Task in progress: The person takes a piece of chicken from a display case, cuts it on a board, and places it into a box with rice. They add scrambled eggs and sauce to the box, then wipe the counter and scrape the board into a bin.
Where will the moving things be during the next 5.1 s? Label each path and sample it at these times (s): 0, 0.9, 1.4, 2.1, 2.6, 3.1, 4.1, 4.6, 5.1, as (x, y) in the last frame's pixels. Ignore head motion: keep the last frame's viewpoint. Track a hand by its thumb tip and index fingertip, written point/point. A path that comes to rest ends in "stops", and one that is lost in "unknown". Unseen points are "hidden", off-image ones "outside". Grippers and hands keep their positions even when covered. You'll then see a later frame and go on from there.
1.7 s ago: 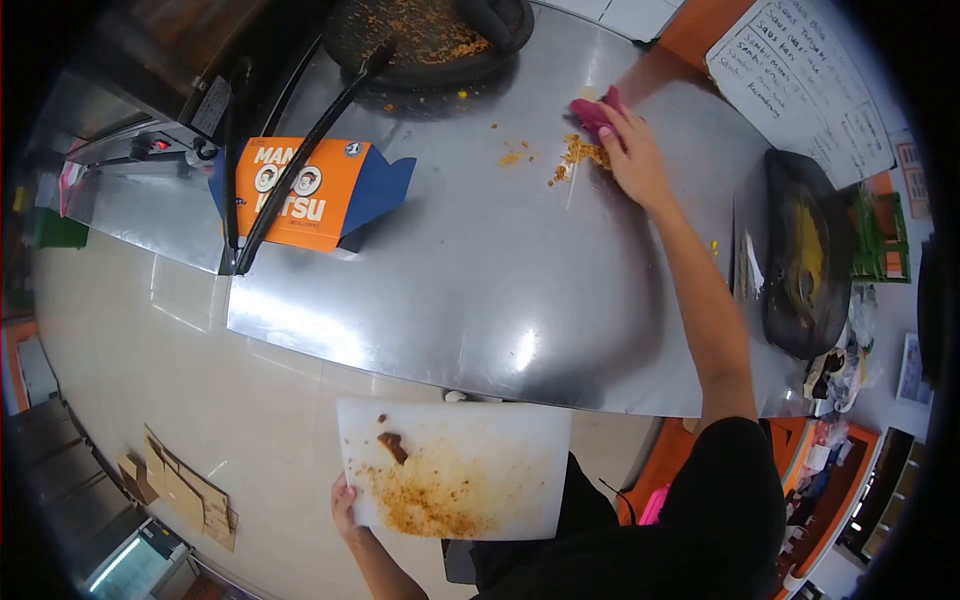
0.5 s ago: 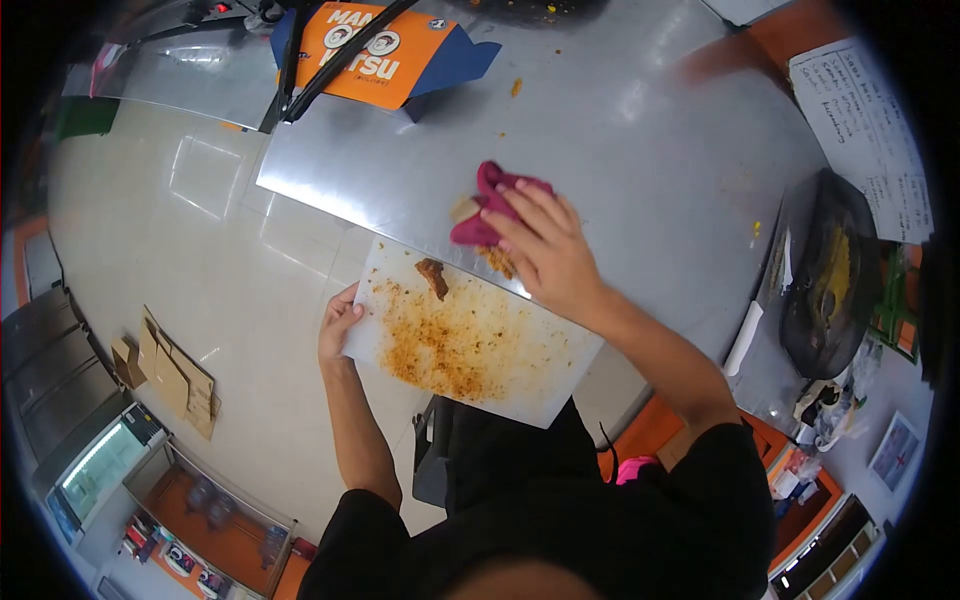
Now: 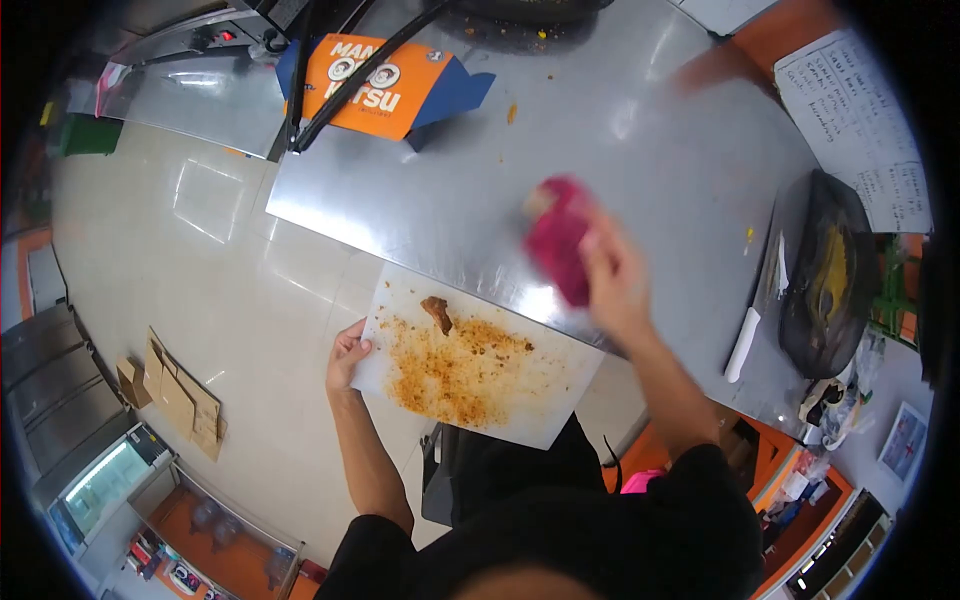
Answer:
white cutting board: (473, 357) (483, 359) (484, 359) (485, 360) (465, 349) (461, 372) (469, 376) (448, 434) (417, 407)
magenta cleaning cloth: (561, 237) (520, 264) (743, 163) (616, 311) (598, 358) (593, 308) (768, 392) (768, 392) hidden
long white-handled knife: (758, 294) (758, 294) (758, 294) (758, 294) (758, 294) (758, 390) (743, 478) (743, 474) (685, 281)
left hand: (371, 342)/(383, 312) (385, 322)/(396, 293) (384, 327)/(395, 299) (385, 345)/(394, 316) (377, 362)/(381, 334) (384, 411)/(392, 385) (412, 468)/(407, 432) (418, 495)/(413, 465) (424, 482)/(415, 454)
right hand: (583, 233)/(575, 203) (561, 260)/(545, 242) (742, 174)/(754, 162) (627, 335)/(632, 308) (581, 355)/(582, 336) (564, 345)/(557, 327) (753, 449)/(756, 454) (739, 458)/(744, 459) (676, 279)/(678, 289)

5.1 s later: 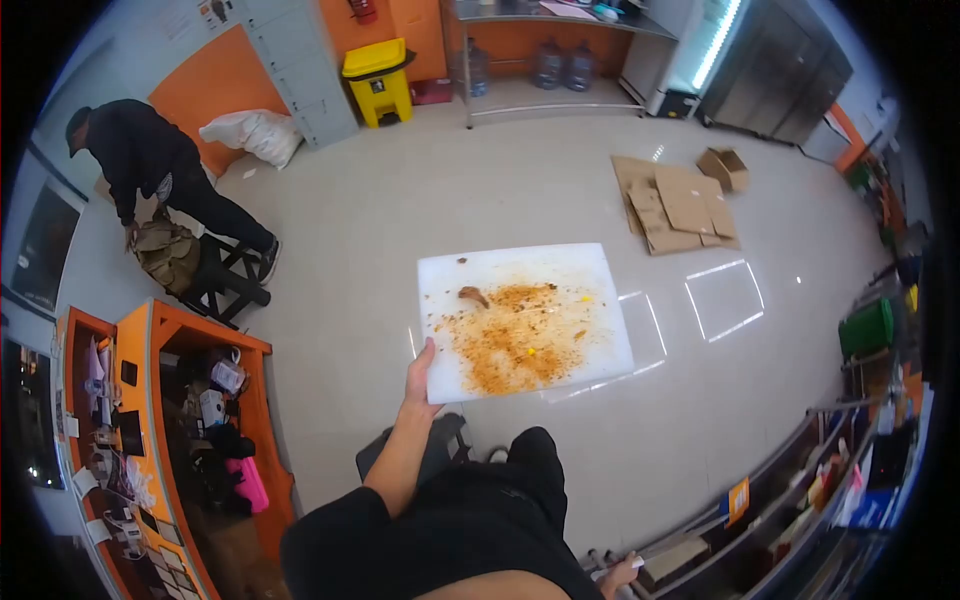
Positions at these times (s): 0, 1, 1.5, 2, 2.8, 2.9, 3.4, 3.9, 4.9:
white cutting board: (522, 319) (532, 350) (533, 363) (507, 336) (571, 284) (568, 285) (574, 277) stops
long white-handled knife: (639, 561) (678, 367) (694, 341) (687, 344) (602, 291) (613, 295) (618, 285) (619, 275) (599, 254)
left hand: (429, 338)/(453, 329) (474, 412)/(481, 385) (485, 434)/(485, 411) (449, 384)/(458, 371) (549, 295)/(544, 297) (549, 295)/(544, 296) (563, 284)/(557, 284) (559, 282)/(552, 282) (571, 291)/(560, 281)
right hand: (638, 553)/(627, 560) (658, 389)/(659, 391) (683, 378)/(692, 373) (675, 390)/(676, 395) (615, 343)/(622, 356) (618, 335)/(623, 350) (623, 330)/(628, 346) (630, 325)/(635, 348) (622, 311)/(627, 335)

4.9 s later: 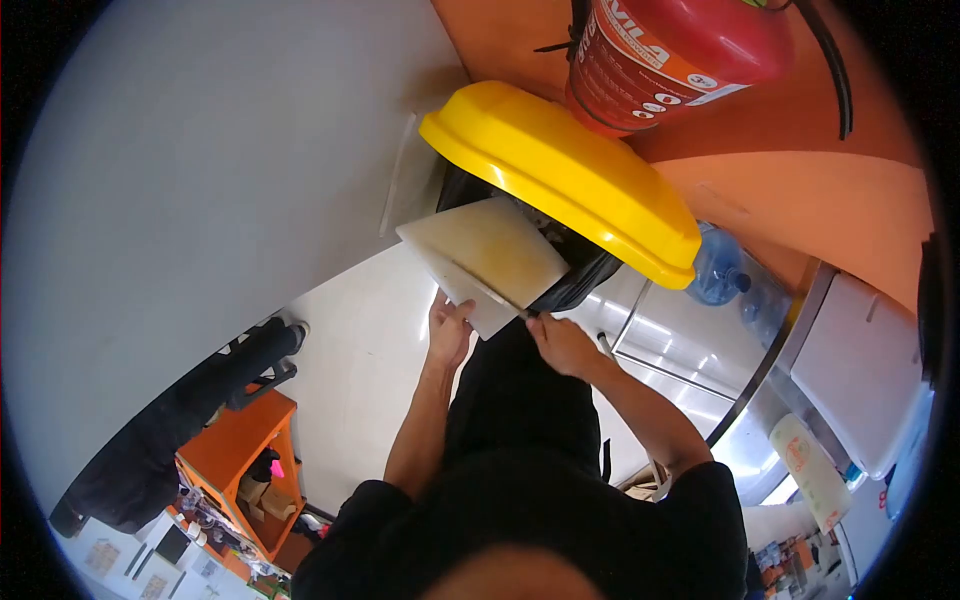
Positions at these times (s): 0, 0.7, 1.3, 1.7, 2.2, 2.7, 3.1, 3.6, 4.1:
white cutting board: (483, 261) (479, 269) (477, 270) (475, 277) (476, 276) (478, 278) (477, 278) (491, 272) (509, 268)
long white-handled knife: (489, 289) (568, 262) (544, 268) (543, 249) (540, 247) (556, 278) (556, 272) (557, 274) (531, 302)
left hand: (472, 299)/(464, 273) (466, 309)/(455, 285) (462, 310)/(449, 285) (466, 321)/(450, 294) (469, 322)/(454, 297) (472, 323)/(453, 301) (469, 321)/(453, 304) (458, 287)/(467, 282) (484, 292)/(490, 283)
right hand: (536, 314)/(547, 325) (578, 285)/(585, 292) (566, 297)/(575, 306) (550, 275)/(558, 282) (542, 276)/(552, 278) (533, 305)/(542, 302) (529, 300)/(537, 287) (554, 293)/(570, 291) (550, 343)/(565, 348)

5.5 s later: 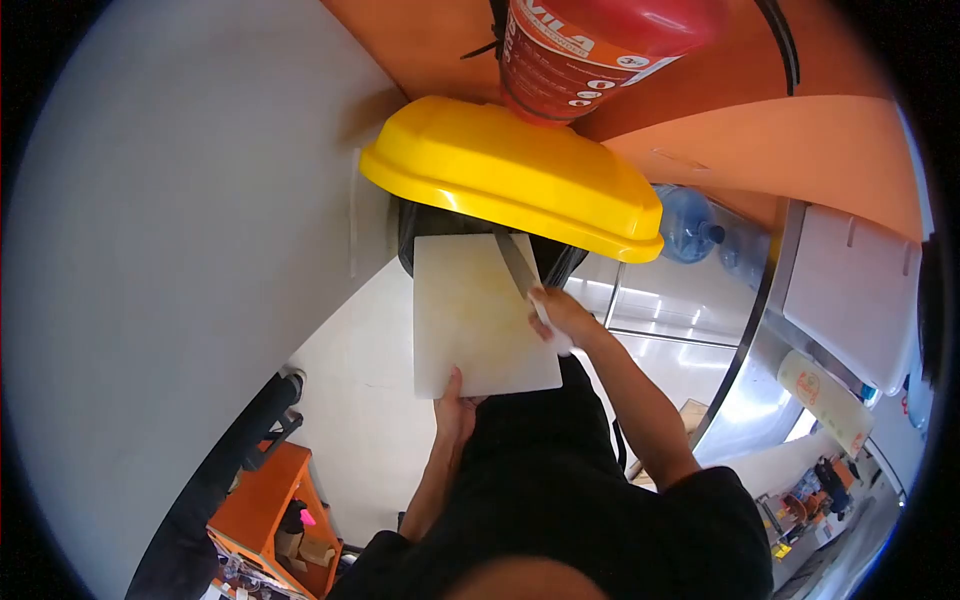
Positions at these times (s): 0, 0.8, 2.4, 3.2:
white cutting board: (482, 313) (471, 310) (595, 492) outside
long white-handled knife: (526, 285) (524, 281) (525, 534) (434, 564)
left hand: (454, 366)/(461, 353) (449, 359)/(447, 346) (599, 495)/(602, 486) outside
right hand: (529, 286)/(527, 300) (543, 335)/(552, 336) (518, 532)/(510, 528) (447, 562)/(441, 557)

